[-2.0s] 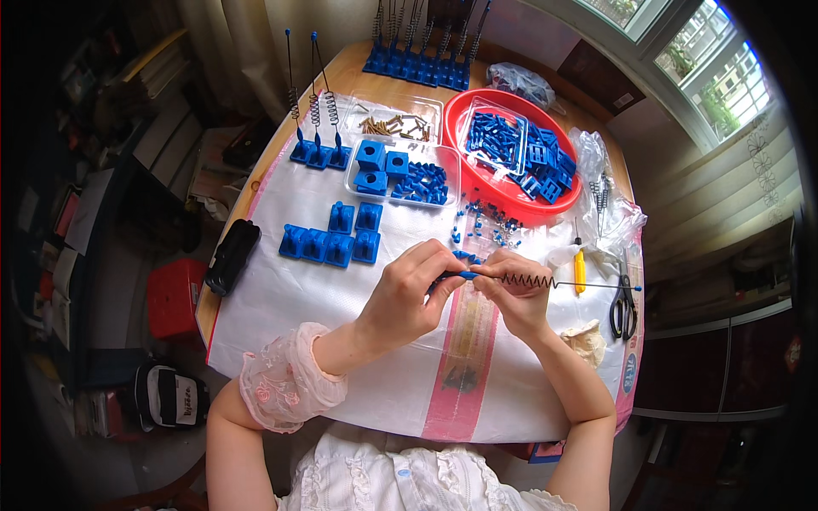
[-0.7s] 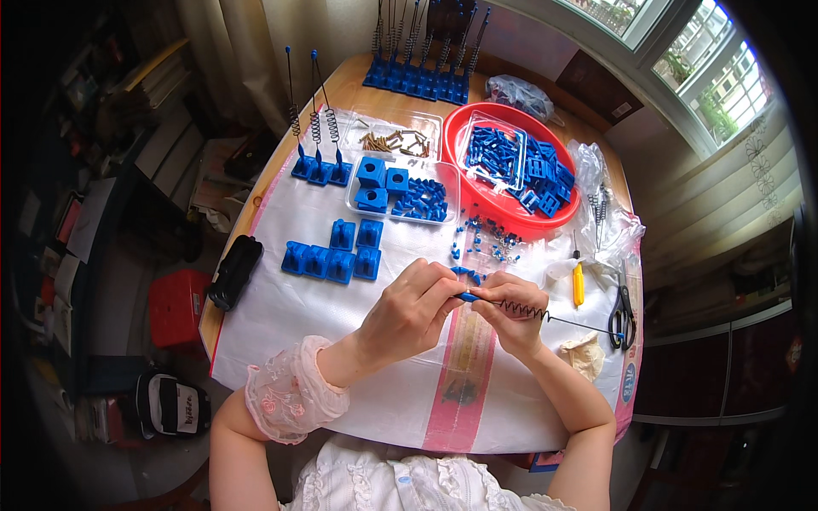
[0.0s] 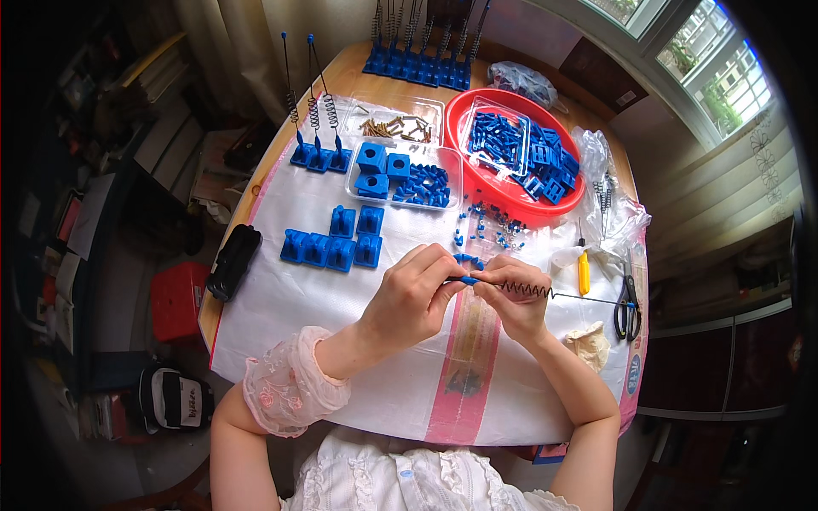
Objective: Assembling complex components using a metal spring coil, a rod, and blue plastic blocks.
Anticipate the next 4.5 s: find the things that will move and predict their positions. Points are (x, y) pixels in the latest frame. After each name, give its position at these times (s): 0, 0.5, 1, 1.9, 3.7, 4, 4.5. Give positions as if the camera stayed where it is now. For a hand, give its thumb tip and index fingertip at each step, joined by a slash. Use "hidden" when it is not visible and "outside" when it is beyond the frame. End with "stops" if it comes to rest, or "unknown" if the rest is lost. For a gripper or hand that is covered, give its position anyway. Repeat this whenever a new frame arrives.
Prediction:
black coiled spring rod with blue tip: (537, 290) (532, 275) (527, 261) (514, 250) (524, 283) (523, 286) (525, 278)
blue plastic base block: (452, 280) (435, 281) (432, 293) (437, 311) (436, 282) stops
left hand: (458, 283)/(460, 274) (456, 281)/(454, 277) (459, 288)/(457, 294) (455, 286)/(461, 300) (451, 282)/(455, 274) (448, 279)/(452, 270) (455, 282)/(459, 270)

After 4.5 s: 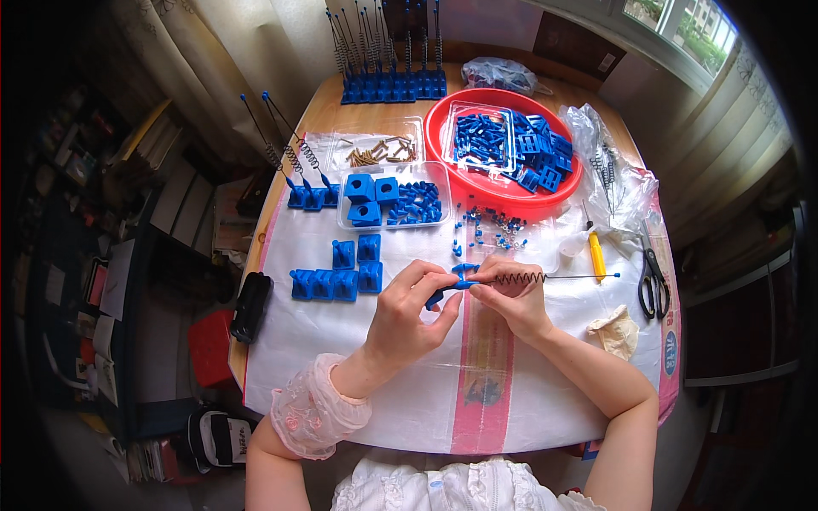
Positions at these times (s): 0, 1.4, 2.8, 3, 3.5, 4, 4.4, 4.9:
black coiled spring rod with blue tip: (529, 277) (529, 285) (529, 282) (532, 274) (520, 248) (513, 244) (508, 241) (506, 241)
blue plastic base block: (436, 296) (433, 297) (434, 304) (435, 302) (439, 308) (442, 317) (446, 317) (449, 319)
left hand: (456, 294)/(457, 282) (455, 293)/(456, 284) (456, 295)/(457, 286) (459, 297)/(459, 287) (462, 296)/(463, 297) stops

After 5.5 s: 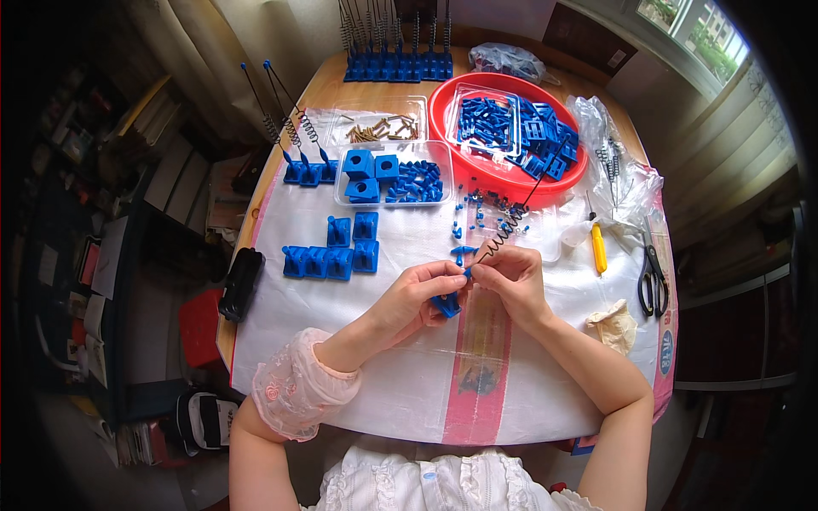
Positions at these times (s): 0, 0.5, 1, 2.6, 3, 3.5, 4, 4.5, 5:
black coiled spring rod with blue tip: (510, 225) (531, 242) (531, 243) hidden (530, 238) stops
blue plastic base block: (446, 303) (435, 284) stops

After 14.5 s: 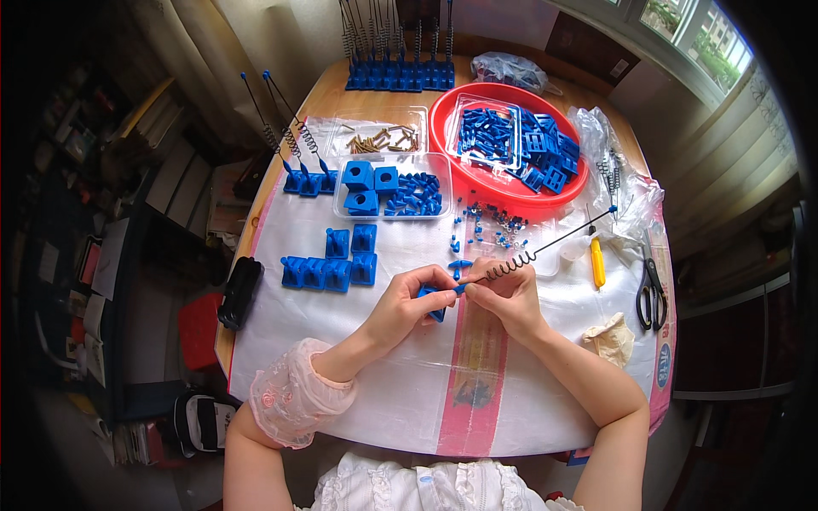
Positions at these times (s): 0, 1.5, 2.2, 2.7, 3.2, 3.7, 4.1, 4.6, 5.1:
black coiled spring rod with blue tip: (521, 259) (523, 256) (524, 254) (530, 269) (530, 277) (531, 269) (525, 247) (528, 249) (521, 235)
blue plastic base block: (431, 301) (432, 300) (431, 300) (428, 290) (429, 294) (429, 293) (430, 297) (433, 299) (421, 288)
left hand: (452, 298)/(454, 293) (456, 288)/(457, 293) (457, 289)/(458, 292) (454, 290)/(451, 282) (452, 288)/(450, 276) (455, 291)/(451, 280) (458, 288)/(459, 290) (459, 287)/(462, 291) (445, 275)/(446, 284)
right hand: (467, 291)/(464, 287) (469, 286)/(466, 285) (470, 285)/(467, 284) (468, 285)/(465, 278) (470, 287)/(462, 277) (469, 285)/(465, 280) (468, 284)/(463, 277) (474, 282)/(471, 280) (488, 265)/(477, 245)

